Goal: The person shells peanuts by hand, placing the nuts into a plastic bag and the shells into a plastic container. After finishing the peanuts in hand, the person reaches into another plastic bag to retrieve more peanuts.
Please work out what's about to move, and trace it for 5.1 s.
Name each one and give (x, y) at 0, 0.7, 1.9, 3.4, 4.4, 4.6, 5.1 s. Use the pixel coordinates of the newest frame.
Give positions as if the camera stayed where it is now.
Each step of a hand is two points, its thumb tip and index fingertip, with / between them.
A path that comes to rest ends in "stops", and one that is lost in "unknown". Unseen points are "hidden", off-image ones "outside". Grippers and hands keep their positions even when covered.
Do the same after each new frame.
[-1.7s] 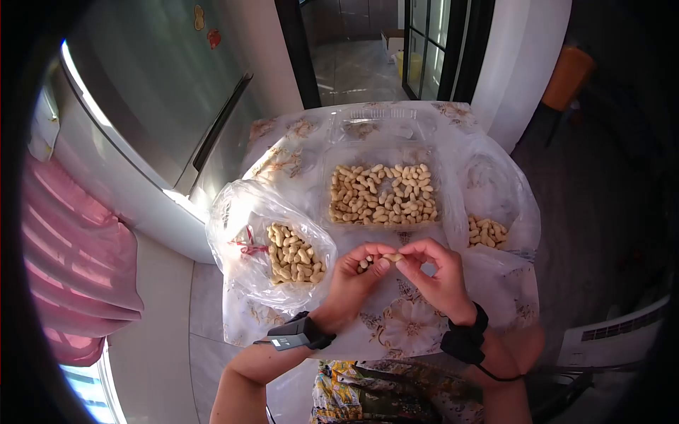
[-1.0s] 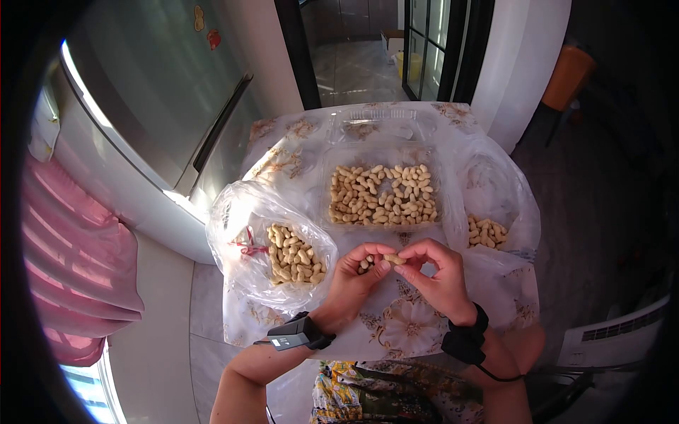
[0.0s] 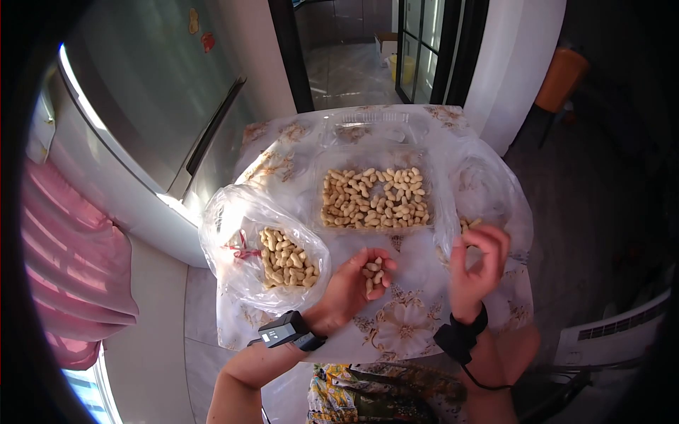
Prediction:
handful of peanuts: (373, 275) (379, 279) (363, 273) hidden (371, 276) (367, 274) (358, 269)
peanut in shell: hidden hidden hidden hidden (380, 269) (391, 261) (388, 259)
left hand: (367, 249)/(386, 253) (364, 249)/(394, 253) (381, 262)/(382, 262) (387, 275)/(393, 263) (357, 243)/(385, 250) (371, 251)/(390, 259) (381, 262)/(386, 257)
right hand: (462, 237)/(472, 233) (392, 269)/(392, 261) (392, 269)/(392, 259) (389, 262)/(389, 252) (391, 271)/(385, 261) (399, 263)/(400, 255) (395, 268)/(398, 254)

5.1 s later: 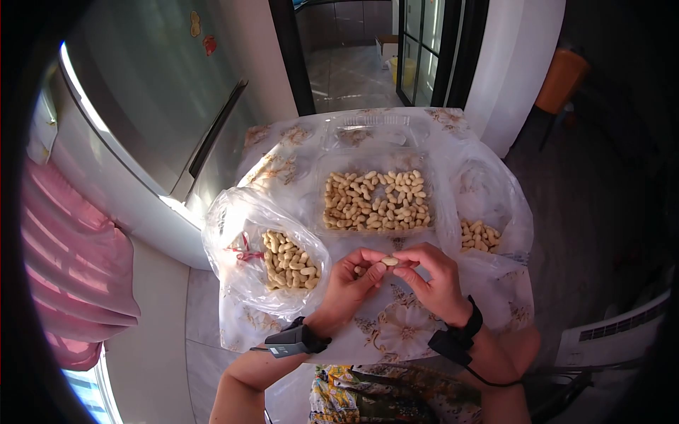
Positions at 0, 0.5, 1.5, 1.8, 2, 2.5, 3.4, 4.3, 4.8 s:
handful of peanuts: (360, 271) (363, 273) (375, 275) (371, 272) (370, 269) (375, 273) hidden (374, 270) (377, 272)
peanut in shell: hidden hidden hidden hidden hidden (379, 278) (391, 261) (479, 231) hidden
left hand: (383, 264)/(388, 259) (387, 272)/(384, 261) (356, 250)/(381, 250) (347, 245)/(376, 247) (348, 245)/(381, 244) (353, 246)/(389, 248) (377, 260)/(383, 263) (385, 272)/(391, 260) (354, 245)/(391, 247)
right hand: (397, 270)/(400, 256) (399, 268)/(402, 259) (389, 254)/(387, 247) (381, 284)/(386, 273) (383, 285)/(387, 275) (381, 288)/(378, 268) (392, 267)/(396, 257) (472, 236)/(486, 233) (404, 263)/(408, 255)

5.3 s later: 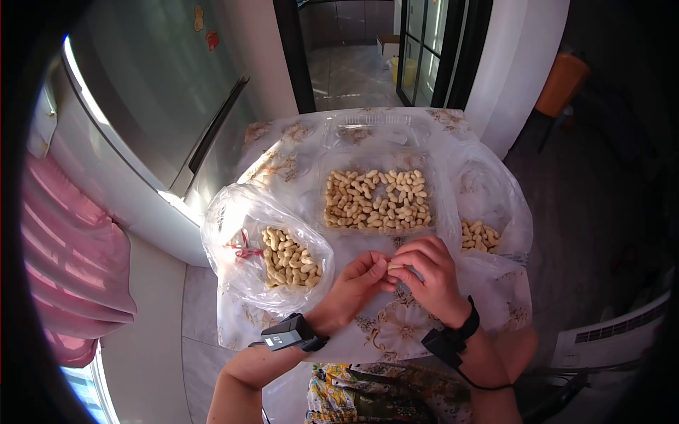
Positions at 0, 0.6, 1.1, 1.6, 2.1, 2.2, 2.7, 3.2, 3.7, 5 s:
peanut in shell: (395, 266) (389, 264) (391, 268) (414, 251) hidden hidden hidden hidden hidden hidden
left hand: (374, 257)/(392, 258) (381, 262)/(393, 266) (377, 257)/(392, 268) (372, 253)/(391, 266) (363, 246)/(394, 263) (359, 243)/(394, 257) (357, 245)/(395, 248) (379, 259)/(385, 265) stops
right hand: (395, 268)/(398, 264) (394, 269)/(399, 261) (396, 273)/(401, 265) (408, 261)/(417, 254) (489, 228)/(500, 226) (440, 246)/(446, 241) (385, 280)/(387, 270) (395, 270)/(399, 261) (393, 273)/(394, 262) (395, 267)/(397, 261)

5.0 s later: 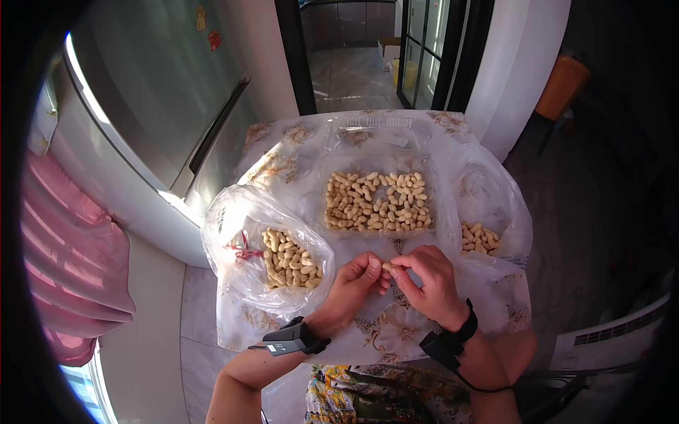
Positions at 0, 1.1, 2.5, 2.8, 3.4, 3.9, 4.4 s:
peanut in shell: (388, 266) (389, 265) (379, 262) (306, 278) hidden hidden hidden
right hand: (395, 270)/(397, 263) (396, 269)/(398, 261) (385, 269)/(390, 255) (317, 283)/(315, 274) (328, 261)/(329, 253) (381, 218)/(391, 206) (376, 222)/(391, 219)

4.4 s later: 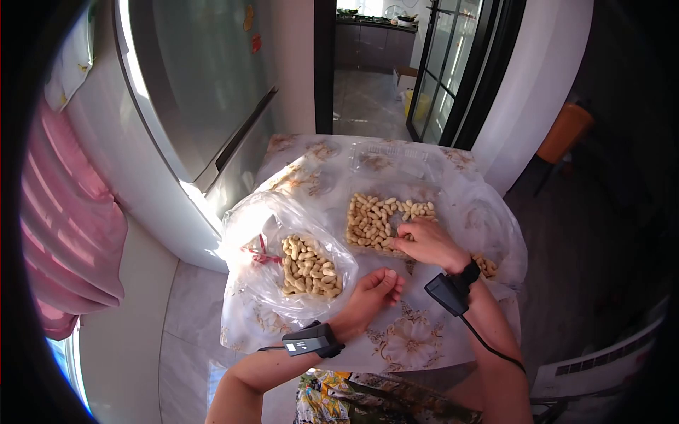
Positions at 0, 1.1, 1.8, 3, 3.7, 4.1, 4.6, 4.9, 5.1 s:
handful of peanuts: (404, 240) (391, 304) (392, 298) (398, 299) (400, 298) (400, 298) (397, 299) (393, 300) (390, 300)
right hand: (394, 242)/(406, 241) (372, 297)/(390, 299) (392, 307)/(398, 291) (409, 279)/(411, 272) (408, 277)/(414, 272) (408, 277)/(412, 272) stops

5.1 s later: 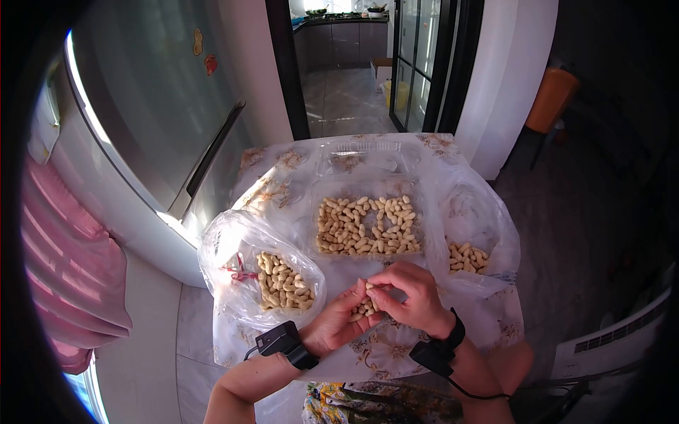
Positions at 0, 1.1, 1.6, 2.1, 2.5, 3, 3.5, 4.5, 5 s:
left hand: (357, 280)/(380, 287) (366, 290)/(378, 283) stops

